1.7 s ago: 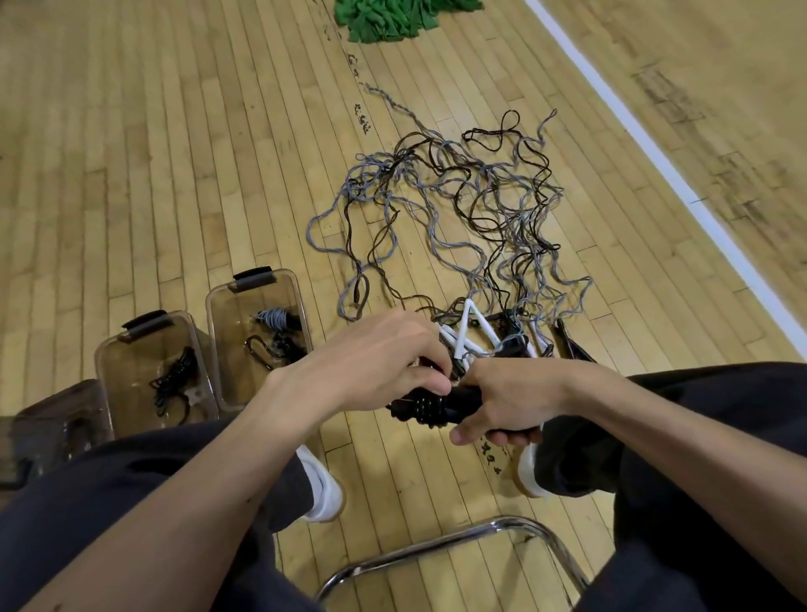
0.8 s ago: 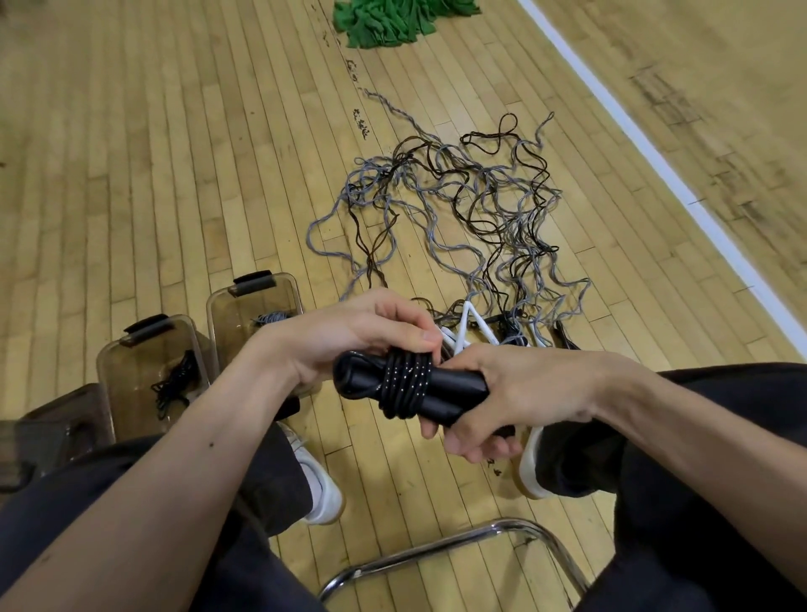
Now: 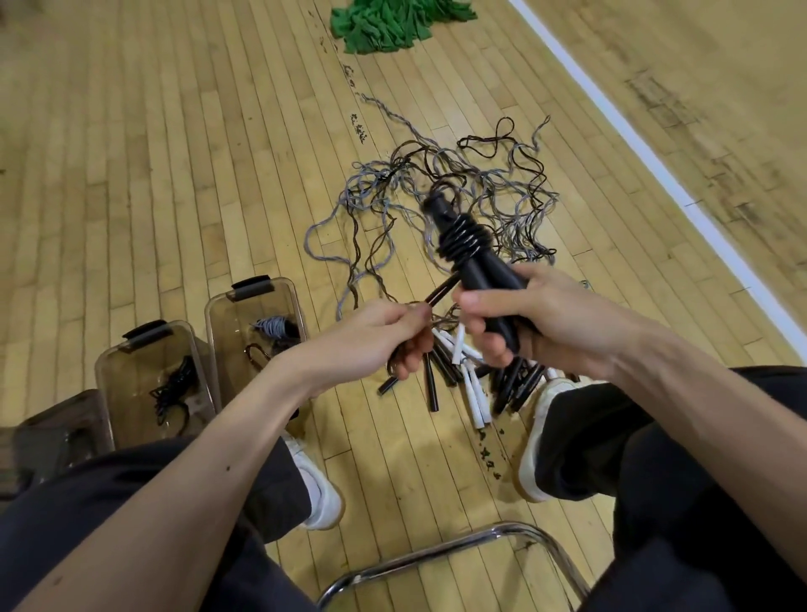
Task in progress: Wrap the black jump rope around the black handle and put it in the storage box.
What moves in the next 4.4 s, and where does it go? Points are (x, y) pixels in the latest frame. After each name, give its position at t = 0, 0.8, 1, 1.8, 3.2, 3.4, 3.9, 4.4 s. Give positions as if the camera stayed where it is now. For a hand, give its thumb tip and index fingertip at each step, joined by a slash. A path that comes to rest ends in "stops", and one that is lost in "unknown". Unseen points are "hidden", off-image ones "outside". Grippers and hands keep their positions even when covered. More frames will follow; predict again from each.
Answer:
black jump rope with black handles: (473, 259) (437, 322) (426, 374) (418, 416) (441, 277) (443, 279) (442, 303) (427, 383)
left hand: (430, 304)/(427, 353) (430, 341)/(416, 340) (428, 347)/(414, 350) (441, 374)/(436, 371) (437, 303)/(434, 348) (437, 307)/(436, 348) (432, 336)/(411, 358) (447, 364)/(432, 344)
right hand: (453, 314)/(460, 307) (436, 362)/(445, 351) (432, 404)/(441, 399) (445, 471)/(457, 462) (435, 315)/(437, 315) (436, 312)/(444, 316) (441, 337)/(451, 336) (440, 415)/(450, 410)

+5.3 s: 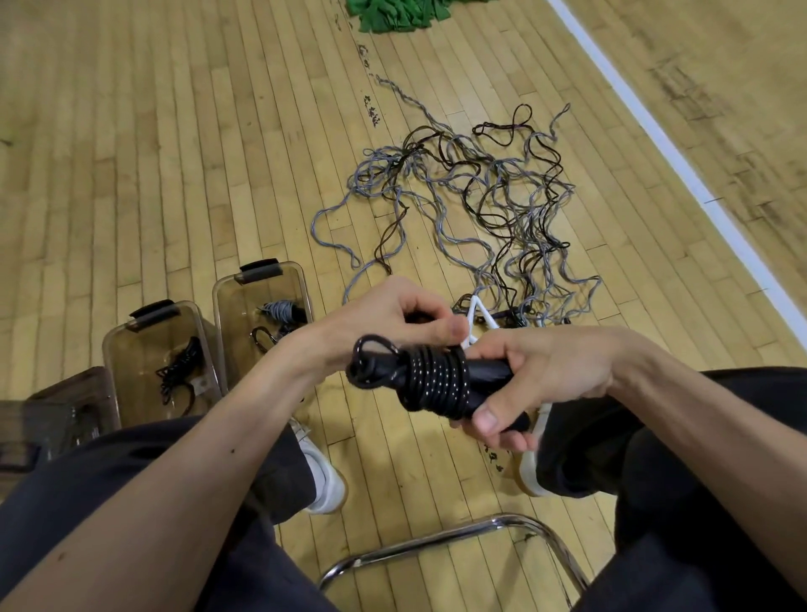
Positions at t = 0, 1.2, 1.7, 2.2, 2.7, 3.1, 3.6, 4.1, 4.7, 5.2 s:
black jump rope with black handles: (438, 380) (457, 276) (462, 297) (438, 393) (433, 424) (436, 367) (459, 271) (453, 302) (458, 384) (418, 397)
left hand: (481, 324)/(441, 353) (449, 313)/(461, 337) (449, 327)/(437, 333) (467, 360)/(450, 354) (473, 378)/(451, 369) (469, 326)/(462, 339) (458, 315)/(474, 342) (447, 348)/(447, 364) (467, 400)/(451, 369) (483, 372)/(459, 339)
right hand: (470, 437)/(468, 421) (456, 333)/(473, 290) (465, 345)/(474, 330) (466, 436)/(470, 423) (479, 468)/(488, 454) (469, 433)/(461, 404) (459, 340)/(456, 301) (450, 340)/(465, 321) (448, 423)/(457, 414) (429, 410)/(439, 421)

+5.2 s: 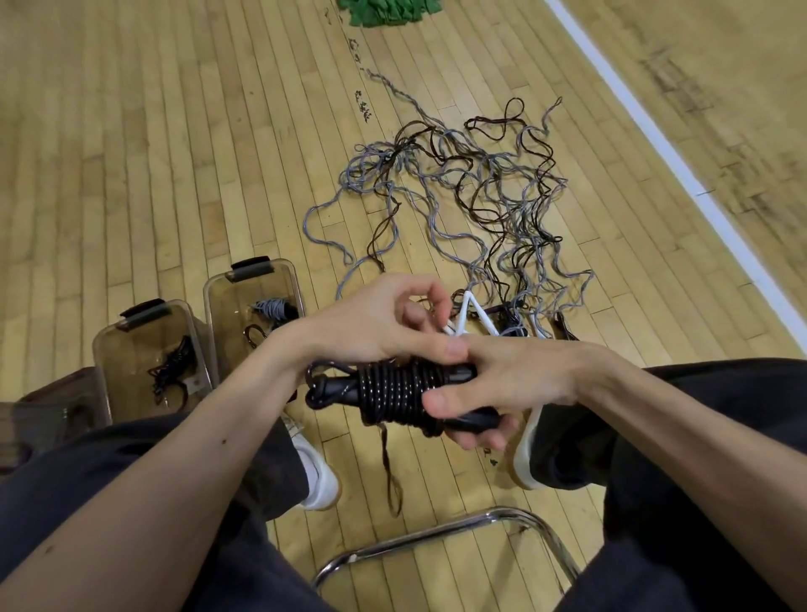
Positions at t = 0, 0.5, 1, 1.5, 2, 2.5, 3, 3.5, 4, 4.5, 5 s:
black jump rope with black handles: (403, 392) (451, 266) (437, 320) (445, 357) (437, 405) (428, 334) (449, 279) (449, 337) (423, 397) (436, 335) (395, 302)
left hand: (468, 367)/(444, 334) (443, 304)/(451, 328) (426, 327)/(419, 327) (442, 376)/(417, 343) (452, 448)/(413, 385) (449, 288)/(426, 322) (442, 319)/(452, 343) (426, 329)/(414, 348) (452, 354)/(427, 343) (419, 287)/(424, 311) (370, 294)/(395, 308)
right hand: (413, 406)/(424, 416) (451, 259)/(442, 296) (426, 313)/(429, 344) (424, 380)/(432, 375) (426, 463)/(420, 409) (434, 383)/(418, 377) (442, 278)/(446, 310) (421, 339)/(440, 363) (421, 353)/(425, 419) (434, 301)/(408, 370) (399, 286)/(408, 309)

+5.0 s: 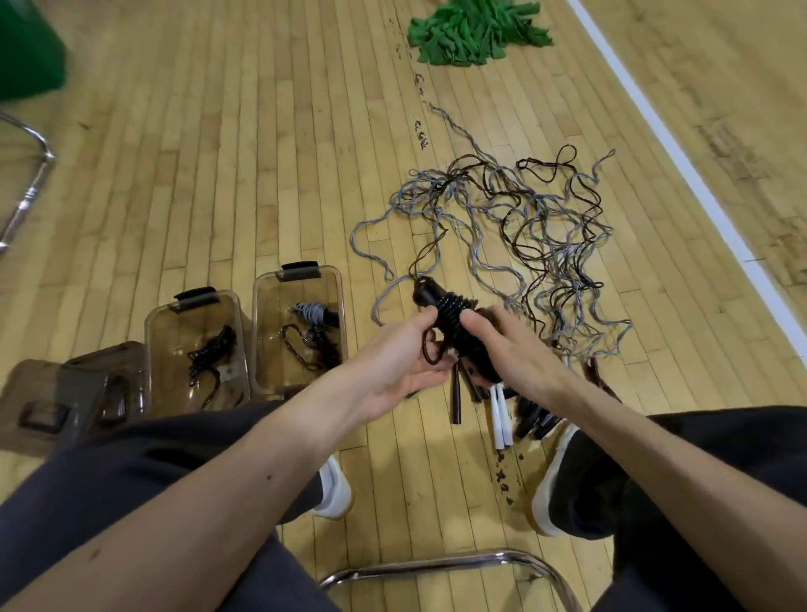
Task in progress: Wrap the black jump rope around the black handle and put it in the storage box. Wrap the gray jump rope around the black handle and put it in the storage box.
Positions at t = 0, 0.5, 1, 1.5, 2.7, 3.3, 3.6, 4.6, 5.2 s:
black jump rope with black handles: (454, 322) (198, 293) (165, 378) (205, 386) hidden (219, 372) stops
gray jump rope with black handles: (454, 396) (454, 396) hidden hidden (442, 391) (446, 310) (491, 286) (529, 380) (601, 276)
left hand: (434, 310)/(454, 327) (257, 286)/(260, 313) (192, 370)/(197, 382) (213, 371)/(218, 389) (435, 390)/(433, 390) (443, 324)/(441, 323) (470, 263)/(461, 289) (514, 235)/(521, 330) (536, 307)/(544, 334)
right hand: (464, 307)/(465, 330) (231, 294)/(256, 300) (179, 362)/(183, 370) (198, 362)/(211, 377) (442, 393)/(451, 389) (432, 327)/(432, 312) (459, 322)/(455, 303) (490, 410)/(543, 441) (564, 322)/(613, 356)

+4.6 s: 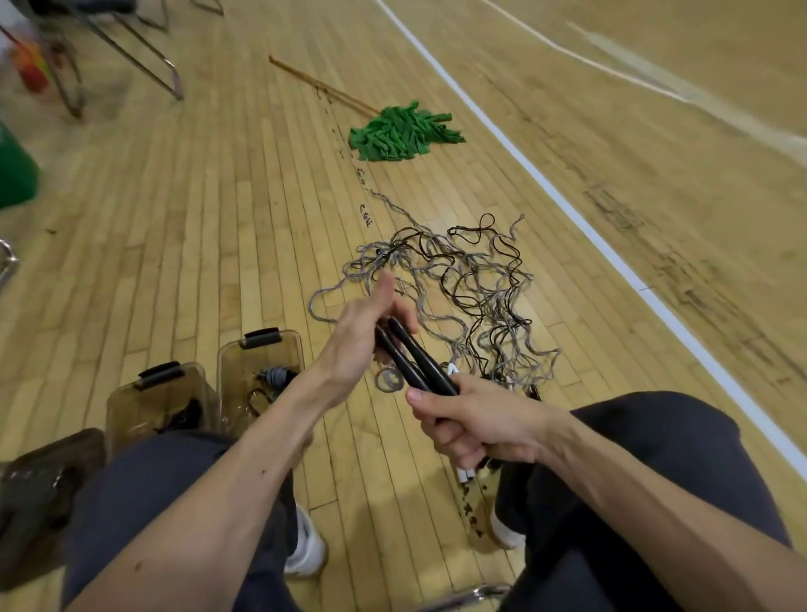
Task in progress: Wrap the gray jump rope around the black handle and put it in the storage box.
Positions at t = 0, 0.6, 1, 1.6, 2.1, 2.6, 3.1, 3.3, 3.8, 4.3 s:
gray jump rope with black handles: (416, 361) (466, 294) (471, 360) (424, 437) (438, 400) (462, 344) (441, 385) (427, 385) (432, 384) (434, 377)
left hand: (390, 267)/(416, 334) (434, 322)/(449, 345) (424, 369)/(433, 369) (448, 398)/(438, 407) (437, 386)/(444, 392) (439, 378)/(445, 367) (426, 397)/(423, 379) (434, 400)/(417, 374) (463, 341)/(440, 366) (457, 350)/(441, 360)
right hand: (400, 393)/(440, 410) (449, 328)/(484, 346) (474, 383)/(493, 389) (421, 428)/(470, 451) (435, 362)/(459, 430) (467, 322)/(485, 377) (432, 368)/(478, 408) (432, 379)/(484, 410) (436, 363)/(466, 416) (437, 356)/(465, 416)

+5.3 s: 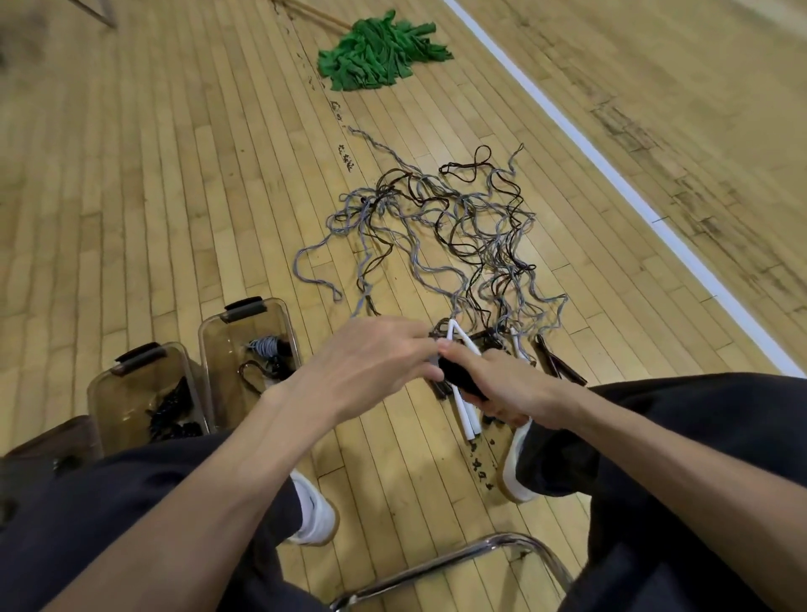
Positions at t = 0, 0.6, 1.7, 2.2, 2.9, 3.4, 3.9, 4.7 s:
gray jump rope with black handles: (454, 371) (436, 419) (454, 340) (504, 264) (451, 353) (427, 435) (431, 438) (492, 278)
left hand: (443, 371)/(425, 365) (460, 389)/(449, 392) (443, 339)/(440, 374) (442, 314)/(411, 358) (446, 364)/(427, 359) (466, 392)/(452, 397) (461, 382)/(451, 398) (456, 316)/(424, 373)
right hand: (434, 335)/(468, 395) (435, 373)/(476, 441) (448, 401)/(479, 397) (475, 317)/(510, 316) (451, 398)/(470, 393) (454, 477)/(472, 462) (459, 486)/(477, 470) (467, 337)/(510, 332)

